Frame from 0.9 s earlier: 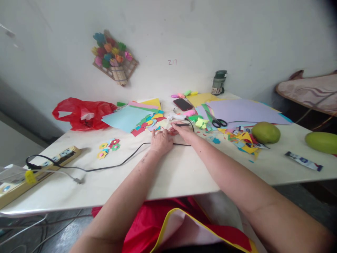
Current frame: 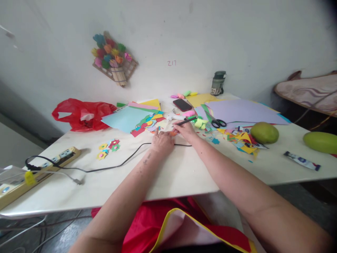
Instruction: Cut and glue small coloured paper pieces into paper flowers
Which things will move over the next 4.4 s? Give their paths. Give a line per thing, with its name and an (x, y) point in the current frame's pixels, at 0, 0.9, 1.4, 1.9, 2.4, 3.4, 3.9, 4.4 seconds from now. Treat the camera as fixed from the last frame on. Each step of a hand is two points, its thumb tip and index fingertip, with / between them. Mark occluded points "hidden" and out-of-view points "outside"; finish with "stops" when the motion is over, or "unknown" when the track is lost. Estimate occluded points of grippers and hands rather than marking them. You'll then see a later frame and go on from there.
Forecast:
black pen: (186, 121) (181, 119) (180, 120) (179, 120) (180, 120) (179, 120) (187, 117) (183, 118)
right hand: (172, 124)/(172, 125) (171, 129)/(171, 131) (169, 131)/(171, 132) (170, 131)/(171, 133) (170, 131)/(172, 133) (172, 130)/(172, 133) (175, 123)/(174, 127) (171, 125)/(171, 127)

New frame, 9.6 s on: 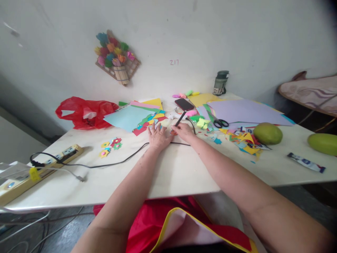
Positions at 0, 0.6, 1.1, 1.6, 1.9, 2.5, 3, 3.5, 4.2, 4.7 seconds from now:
left hand: (173, 135)/(166, 129) (173, 134)/(166, 128) (173, 134)/(166, 127) (173, 133)/(166, 127) (173, 134)/(166, 127) (173, 133)/(166, 126) (173, 134)/(166, 126) (173, 133)/(169, 127) (174, 136)/(171, 131) (174, 137)/(171, 135)

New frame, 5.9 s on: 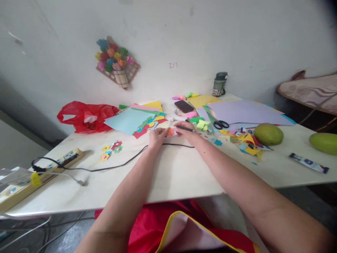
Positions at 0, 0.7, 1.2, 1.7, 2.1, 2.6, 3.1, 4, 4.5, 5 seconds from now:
black pen: (184, 129) (185, 129) (186, 129) (191, 126) (188, 129) (189, 125) (187, 123) (184, 120) stops
small lilac paper piece: hidden hidden (177, 125) (179, 123) (173, 126) (176, 134) stops
left hand: (169, 128)/(168, 132) (175, 132)/(171, 129) (173, 133)/(169, 130) (171, 130)/(167, 129) (173, 129)/(171, 131) (172, 133)/(171, 137) (173, 137)/(170, 133) stops
right hand: (174, 129)/(174, 126) (176, 129)/(177, 124) (176, 127)/(178, 122) (181, 121)/(185, 118) (175, 126)/(179, 122) (179, 122)/(178, 122) (176, 128)/(176, 129) stops

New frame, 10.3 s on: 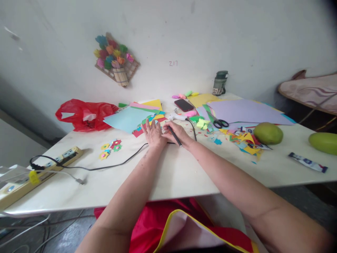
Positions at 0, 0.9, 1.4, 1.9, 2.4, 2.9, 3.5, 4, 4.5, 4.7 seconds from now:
black pen: (175, 136) (186, 126) (187, 124) (184, 122) (184, 118) (179, 125) (184, 128) stops
small lilac paper piece: hidden (175, 133) (174, 131) (169, 126) (160, 120) (168, 118) (173, 121) stops
black-handled scissors: (220, 124) (220, 124) (220, 124) (220, 124) (220, 124) (220, 124) (216, 115) (214, 119) (208, 109) (199, 115)
left hand: (166, 131)/(161, 124) (172, 132)/(169, 134) unknown
right hand: (165, 135)/(164, 128) (178, 128)/(177, 125) (177, 129)/(178, 125) (188, 123)/(187, 114) (184, 123)/(188, 123) (179, 127)/(183, 128) (215, 120)/(215, 119) (218, 123)/(219, 121) (208, 115)/(211, 107) (191, 115)/(193, 112)

